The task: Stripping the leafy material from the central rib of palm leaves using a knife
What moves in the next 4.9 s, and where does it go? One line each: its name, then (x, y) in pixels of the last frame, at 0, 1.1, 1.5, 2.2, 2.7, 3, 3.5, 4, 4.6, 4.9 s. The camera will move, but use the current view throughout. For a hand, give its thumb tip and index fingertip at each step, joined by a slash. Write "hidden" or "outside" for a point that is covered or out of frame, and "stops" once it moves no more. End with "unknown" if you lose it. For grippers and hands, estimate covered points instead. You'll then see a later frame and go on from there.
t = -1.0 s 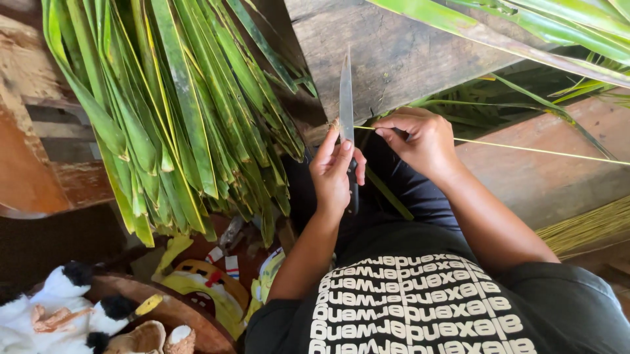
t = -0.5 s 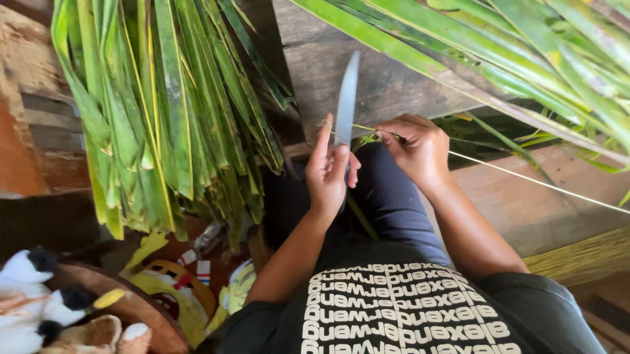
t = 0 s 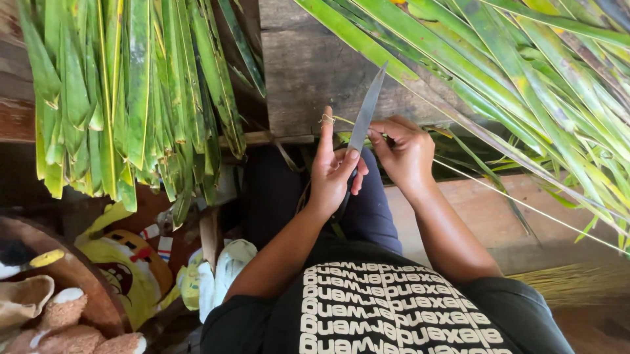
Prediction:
kitchen knife with black handle: (357, 141) (354, 146) (352, 146) (329, 138) (332, 138) (356, 170) (376, 193) (412, 217) (453, 242) (444, 237)
thin yellow palm rib: (477, 182) (468, 207) (464, 214) (460, 219) (445, 197) (458, 208) (466, 220) (478, 234) (476, 251) hidden
left hand: (356, 151)/(323, 110) (354, 158)/(326, 116) (351, 157)/(331, 116) (328, 139)/(319, 112) (336, 159)/(330, 148) (350, 197)/(344, 188) (361, 213)/(360, 206) (397, 235)/(398, 228) (430, 257)/(434, 252) (436, 250)/(424, 248)
right hand: (370, 133)/(366, 129) (366, 146)/(362, 140) (367, 148)/(364, 143) (370, 158)/(367, 155) (354, 190)/(353, 191) (348, 202)/(343, 200) (366, 212)/(366, 207) (432, 226)/(449, 223) (448, 250)/(461, 240) (428, 255)/(443, 248)

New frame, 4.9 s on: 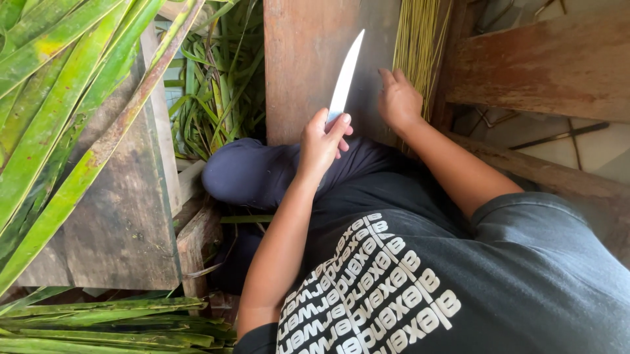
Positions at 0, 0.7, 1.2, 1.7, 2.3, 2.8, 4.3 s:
kitchen knife with black handle: (339, 100) (260, 159) (201, 200) (139, 218) (142, 224) (149, 239) (215, 209)
long green palm leaf: hidden hidden hidden hidden (101, 156) (108, 188) (150, 215)
left hand: (348, 118)/(345, 126) (268, 179)/(280, 179) (193, 220)/(181, 213) (172, 239)/(169, 227) (174, 246)/(171, 231) (182, 252)/(175, 242) (224, 221)/(217, 210)
right hand: (381, 93)/(380, 71) (262, 152)/(270, 166) (186, 200)/(207, 207) (125, 207)/(137, 203) (161, 194)/(125, 167) (172, 202)/(166, 193) (232, 200)/(225, 197)

